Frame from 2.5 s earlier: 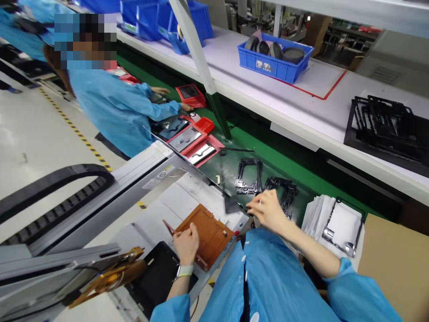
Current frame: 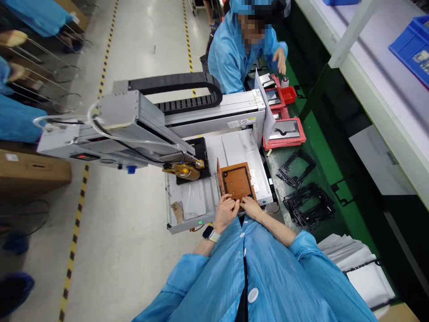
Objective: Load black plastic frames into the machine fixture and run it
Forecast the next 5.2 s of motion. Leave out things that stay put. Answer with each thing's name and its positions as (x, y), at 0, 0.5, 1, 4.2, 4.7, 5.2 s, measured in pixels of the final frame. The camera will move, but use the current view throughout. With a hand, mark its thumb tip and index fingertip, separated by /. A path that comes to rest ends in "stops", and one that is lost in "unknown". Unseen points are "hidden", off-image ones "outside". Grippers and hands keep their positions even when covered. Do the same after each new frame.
orange hinged fixture lid: (221, 182) (224, 180) (232, 185) (212, 195) stops
left hand: (238, 201)/(235, 212) (242, 202)/(240, 211) (250, 207)/(252, 206) (204, 242)/(205, 245) unknown
right hand: (242, 206)/(240, 207) (243, 207)/(241, 200) (244, 213)/(240, 212) (280, 219)/(288, 214) (280, 223)/(289, 214) unknown

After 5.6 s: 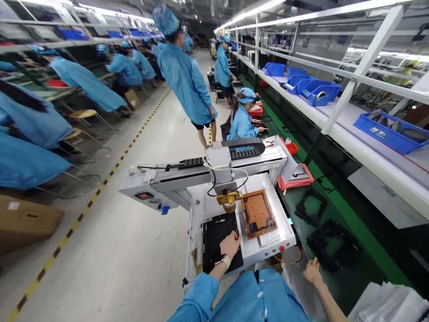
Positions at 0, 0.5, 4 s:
black plastic frame: (221, 241) (221, 241) (280, 208)
black hinged fixture lid: (221, 241) (223, 236) (233, 236)
left hand: (240, 235)/(237, 241) (239, 233)/(241, 234) (212, 238)/(204, 242)
right hand: (306, 275)/(312, 263) (284, 249)/(281, 249) (306, 245)/(298, 240)

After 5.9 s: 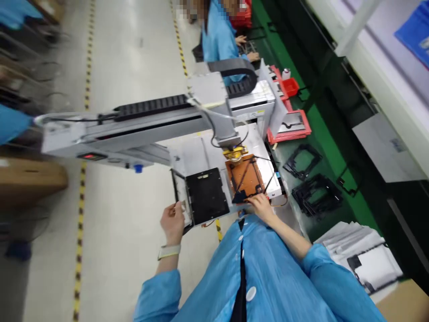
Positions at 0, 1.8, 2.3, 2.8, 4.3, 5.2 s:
black plastic frame: (255, 179) (361, 135) stops
black plastic frame: (374, 268) (374, 268) (374, 268) (374, 268) (285, 200) (281, 182)
black hinged fixture lid: (181, 200) (204, 195) stops
left hand: (180, 203)/(179, 206) (221, 200)/(214, 203) unknown
right hand: (251, 202)/(249, 199) (339, 193)/(338, 188) (330, 182)/(335, 176) (340, 224)/(340, 215) (288, 210)/(285, 209) (321, 188)/(318, 180)

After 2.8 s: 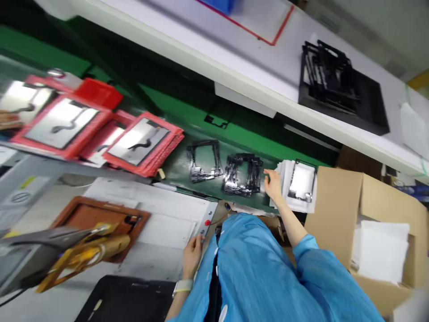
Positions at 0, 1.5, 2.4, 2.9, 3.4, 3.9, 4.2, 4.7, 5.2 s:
black plastic frame: (302, 182) (216, 209) (193, 202) (188, 199) (229, 180) (239, 180) (242, 174) stops
orange hinged fixture lid: (101, 228) (101, 228) (101, 228) (101, 228) (101, 228) (101, 228) (101, 228) (146, 248) (97, 280)
left hand: (201, 236)/(204, 241) (206, 236)/(206, 230) (195, 226)/(195, 226) (187, 221)/(187, 219) (217, 204)/(216, 199) (217, 213)/(217, 207) (186, 220)/(188, 215) (181, 216)/(182, 211) (159, 226)/(169, 233)
right hand: (268, 179)/(264, 172) (228, 210)/(226, 212) (241, 161)/(234, 157) (262, 162)/(265, 160) (254, 182)/(251, 185) (253, 189)/(254, 191) (255, 182)/(256, 186) (257, 187)/(258, 183) (192, 242)/(183, 240)

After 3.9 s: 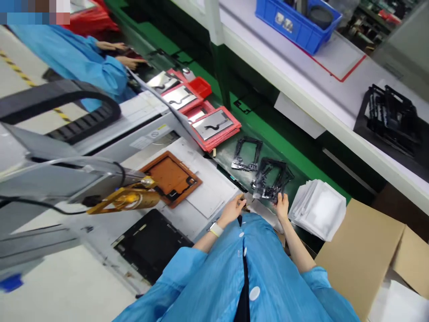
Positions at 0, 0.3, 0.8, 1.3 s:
orange hinged fixture lid: (170, 178) (170, 178) (190, 202) (165, 206)
left hand: (244, 201)/(243, 196) (218, 195)/(219, 193) (215, 191)/(216, 188) (204, 190)/(206, 199)
right hand: (279, 192)/(278, 195) (280, 188)/(280, 193) (282, 193)/(283, 191) (214, 216)/(208, 212)

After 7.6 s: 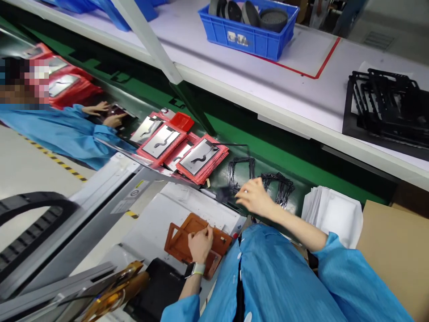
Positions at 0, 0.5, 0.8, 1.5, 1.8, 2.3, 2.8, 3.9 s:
black plastic frame: (225, 170) (300, 162) (291, 162) stops
black plastic frame: (242, 173) (242, 173) (239, 175) (202, 224) (190, 241) (196, 244) stops
orange hinged fixture lid: (190, 250) (188, 249) (187, 250) (174, 254) (169, 257) (187, 245) (194, 245) (194, 245)
left hand: (211, 227)/(211, 235) (214, 238)/(214, 250) (216, 243)/(215, 257) (206, 253)/(210, 266) (203, 259)/(207, 271) (226, 247)/(225, 252) (230, 244)/(231, 239) (284, 228)/(284, 226)
right hand: (237, 200)/(237, 198) (296, 170)/(297, 166) (245, 187)/(245, 186) (224, 236)/(220, 238) (225, 249)/(222, 249) (237, 231)/(229, 227) (350, 232)/(359, 230) (350, 224)/(358, 226)

